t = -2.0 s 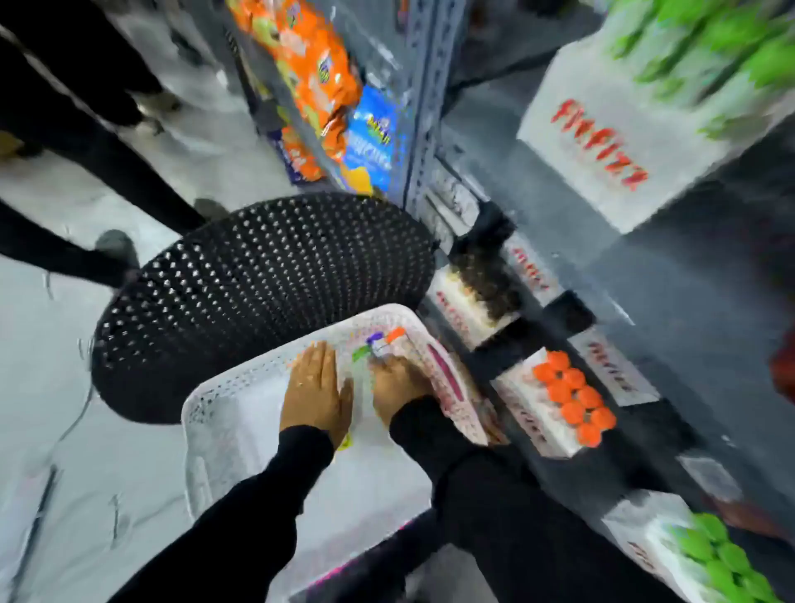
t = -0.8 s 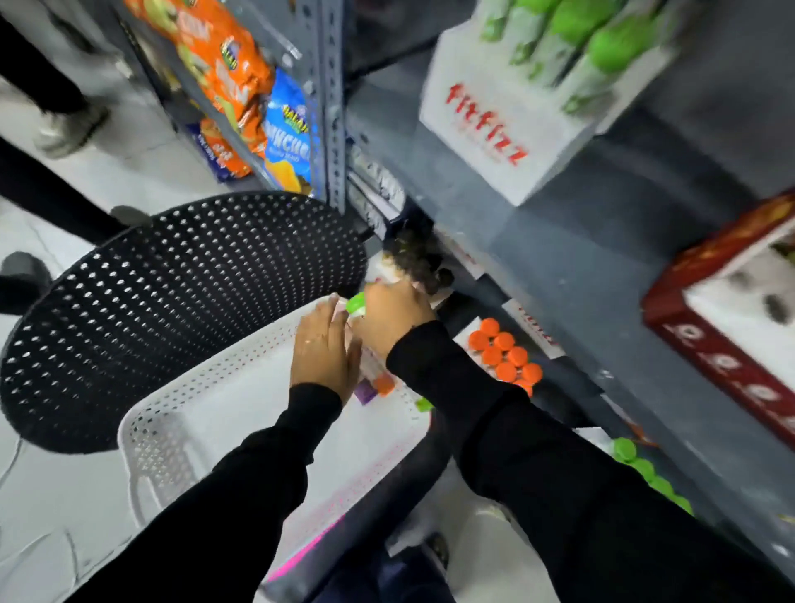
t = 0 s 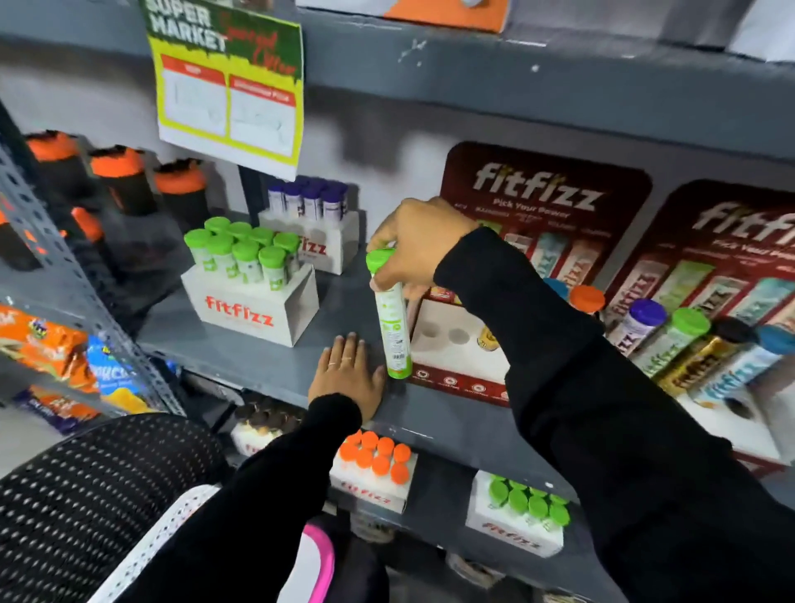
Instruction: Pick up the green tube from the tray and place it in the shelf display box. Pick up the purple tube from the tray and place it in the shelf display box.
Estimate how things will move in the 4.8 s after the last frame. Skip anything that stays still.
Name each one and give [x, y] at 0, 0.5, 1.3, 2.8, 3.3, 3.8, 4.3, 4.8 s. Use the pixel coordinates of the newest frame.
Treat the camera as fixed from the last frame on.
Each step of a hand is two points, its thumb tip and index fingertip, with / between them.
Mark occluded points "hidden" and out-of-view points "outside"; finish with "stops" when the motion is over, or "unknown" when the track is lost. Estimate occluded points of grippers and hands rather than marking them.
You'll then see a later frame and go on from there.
green-capped white tube: [391, 317] [400, 294] [468, 301] hidden hidden hidden hidden [470, 306]
purple-capped white tube: [199, 559] [199, 559] [199, 559] [199, 559] [199, 559] [203, 558] [207, 558] [337, 359]
left hand: [378, 362]/[359, 332] [379, 360]/[359, 331] [382, 358]/[362, 328] outside outside outside outside [334, 384]/[318, 366]
right hand: [374, 278]/[380, 265] [402, 236]/[391, 222] [476, 236]/[479, 218] [203, 506]/[204, 503] [185, 531]/[186, 512] [183, 558]/[176, 554] [152, 550]/[161, 530] [298, 338]/[298, 302]

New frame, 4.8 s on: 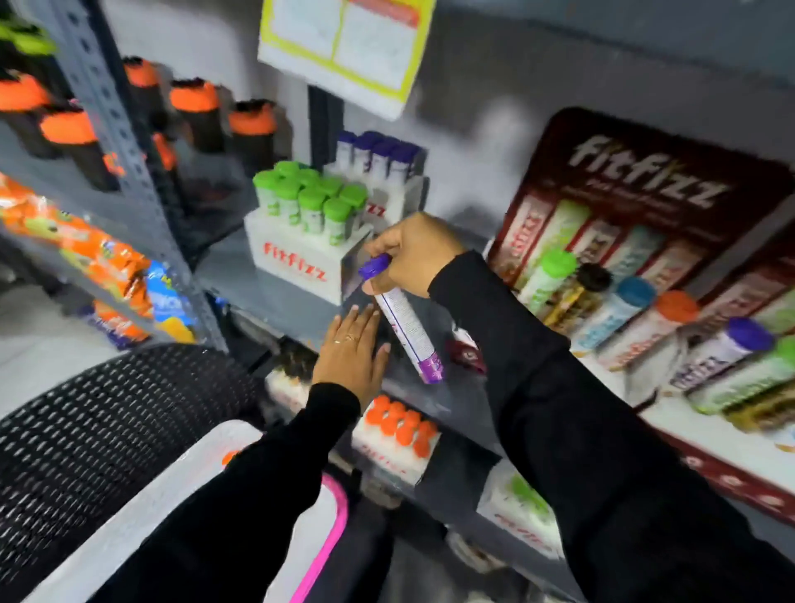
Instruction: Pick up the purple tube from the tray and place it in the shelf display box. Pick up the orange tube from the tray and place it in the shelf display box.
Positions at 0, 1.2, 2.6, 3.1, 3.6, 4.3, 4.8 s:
purple-capped white tube: [402, 320] [476, 257] [538, 261] [524, 271] [514, 278] hidden hidden
orange-capped white tube: [230, 459] [230, 459] [230, 459] [230, 459] [230, 459] [230, 459] [255, 469]
left hand: [385, 344]/[370, 324] [439, 329]/[419, 296] [437, 332]/[423, 298] [437, 331]/[423, 297] [439, 330]/[425, 295] [258, 477]/[250, 472] [241, 531]/[227, 522]
right hand: [365, 290]/[368, 254] [472, 206]/[503, 212] [563, 168]/[561, 149] unknown

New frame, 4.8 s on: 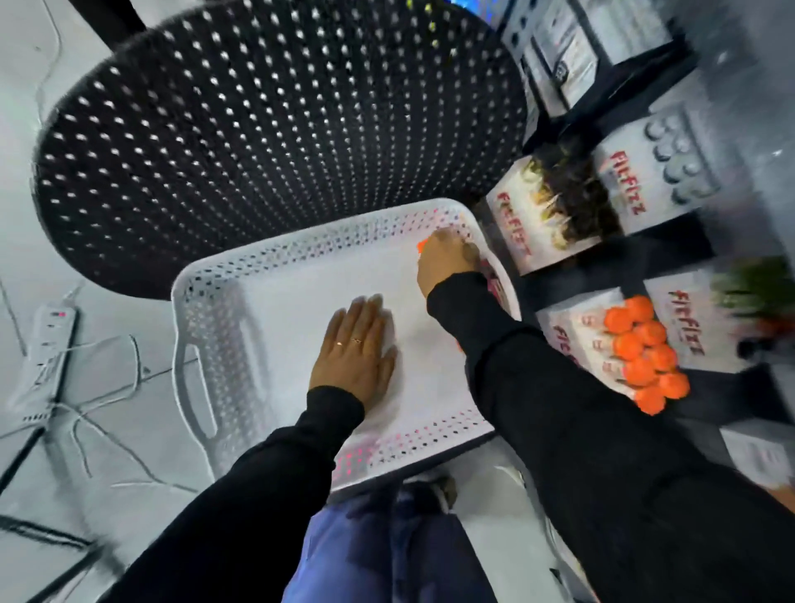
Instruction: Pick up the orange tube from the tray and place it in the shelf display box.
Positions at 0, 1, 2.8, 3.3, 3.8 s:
left hand: [391, 339]/[376, 313] outside outside outside outside

